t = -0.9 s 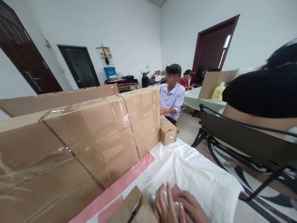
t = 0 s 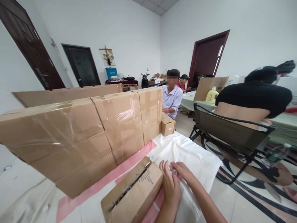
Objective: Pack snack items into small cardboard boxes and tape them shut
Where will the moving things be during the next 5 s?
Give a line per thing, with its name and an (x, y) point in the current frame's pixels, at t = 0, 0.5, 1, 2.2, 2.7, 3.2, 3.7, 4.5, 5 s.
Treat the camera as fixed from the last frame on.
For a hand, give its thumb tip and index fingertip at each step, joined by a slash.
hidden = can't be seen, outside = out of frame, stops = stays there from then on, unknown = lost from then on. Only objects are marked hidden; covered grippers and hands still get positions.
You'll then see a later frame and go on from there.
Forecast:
left hand: (170, 172)/(167, 162) (173, 177)/(165, 160) (173, 172)/(166, 159) (172, 176)/(166, 160) (174, 175)/(166, 160) (174, 174)/(165, 160) (176, 175)/(165, 160) (174, 176)/(166, 163) (174, 172)/(164, 161)
right hand: (169, 162)/(171, 171) (170, 168)/(173, 174) (171, 165)/(178, 175) (175, 172)/(179, 182) (176, 170)/(180, 181) (177, 170)/(184, 181) (179, 171)/(186, 182) (180, 175)/(186, 185) (179, 171)/(186, 182)

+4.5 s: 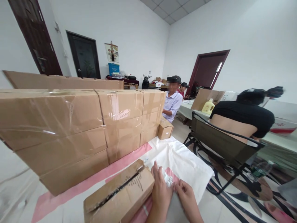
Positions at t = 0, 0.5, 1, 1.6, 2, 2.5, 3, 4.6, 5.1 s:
white tape dispenser: (167, 178) (165, 178) (164, 178) (164, 181) (164, 182) (164, 181) (164, 180) (164, 179) (166, 187)
piece of clear tape: hidden hidden hidden hidden hidden hidden hidden (177, 190) (171, 189)
left hand: (168, 182)/(161, 167) (168, 178)/(159, 165) (166, 183)/(159, 166) (161, 173)/(159, 169) (161, 174)/(160, 169) (162, 173)/(159, 168) (162, 173)/(159, 168) (172, 192)/(160, 166) (168, 182)/(171, 176)
right hand: (174, 182)/(179, 192) (174, 177)/(180, 189) (172, 177)/(176, 188) (171, 181)/(177, 193) (170, 184)/(175, 196) (172, 185)/(177, 198) (176, 184)/(178, 196) (178, 189)/(184, 179) (171, 194)/(171, 201)

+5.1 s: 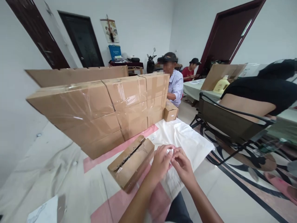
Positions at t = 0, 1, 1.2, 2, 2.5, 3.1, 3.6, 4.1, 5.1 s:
small brown cardboard box with black markings: (131, 162) (131, 162) (131, 162) (135, 157) (136, 167) (137, 168) (136, 170) (135, 179) (136, 172)
piece of clear tape: (172, 155) (141, 187) (140, 188) (134, 157) (134, 165) (134, 175) (134, 172) (131, 181) (135, 180)
left hand: (169, 151)/(173, 147) (143, 179)/(140, 189) (141, 178)/(140, 189) (130, 154)/(131, 156) (130, 163)/(130, 170) (130, 171)/(129, 178) (117, 170)/(119, 172) (123, 173)/(123, 181) (129, 172)/(121, 172)
right hand: (171, 158)/(172, 162) (141, 189)/(143, 191) (141, 188)/(144, 192) (138, 158)/(139, 164) (139, 161)/(143, 168) (136, 171)/(141, 168) (140, 168)/(145, 168) (131, 173)/(126, 169) (140, 175)/(141, 172)

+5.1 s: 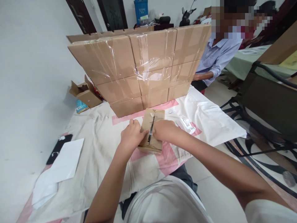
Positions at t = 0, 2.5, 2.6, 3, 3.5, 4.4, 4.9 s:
white sheet of label stickers: (67, 160) (74, 152) (80, 166) (95, 183) (103, 178) (106, 175) (106, 175)
left hand: (146, 130)/(140, 128) (60, 174)/(69, 174) (69, 184)/(78, 184) (87, 211)/(92, 193) (105, 180)/(102, 174) (107, 178)/(105, 176) (111, 176)/(109, 174)

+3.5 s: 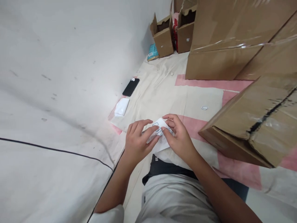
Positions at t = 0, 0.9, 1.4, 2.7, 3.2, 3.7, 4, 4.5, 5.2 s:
small brown cardboard box with black markings: (254, 123) (254, 123) (254, 123) (254, 123) (254, 123) (254, 123) (254, 123) (254, 123) (242, 118)
white sheet of label stickers: (159, 133) (166, 134) (167, 135) (166, 143) (166, 143) (172, 119) (181, 125) stops
small white label sticker: hidden hidden (166, 134) (160, 133) (155, 136) (156, 137) (171, 145) (206, 168) outside
left hand: (157, 134)/(158, 128) (159, 135)/(160, 133) (165, 136)/(165, 134) (157, 136)/(158, 137) (154, 138)/(155, 139) (155, 138)/(156, 139) (167, 145)/(170, 145) (197, 164)/(204, 171) (203, 128)/(231, 127)
right hand: (162, 127)/(163, 119) (169, 133)/(164, 135) (171, 139)/(163, 143) (169, 136)/(163, 133) (170, 134)/(165, 133) (178, 134)/(178, 119) (173, 140)/(172, 150) (207, 168)/(201, 166) outside

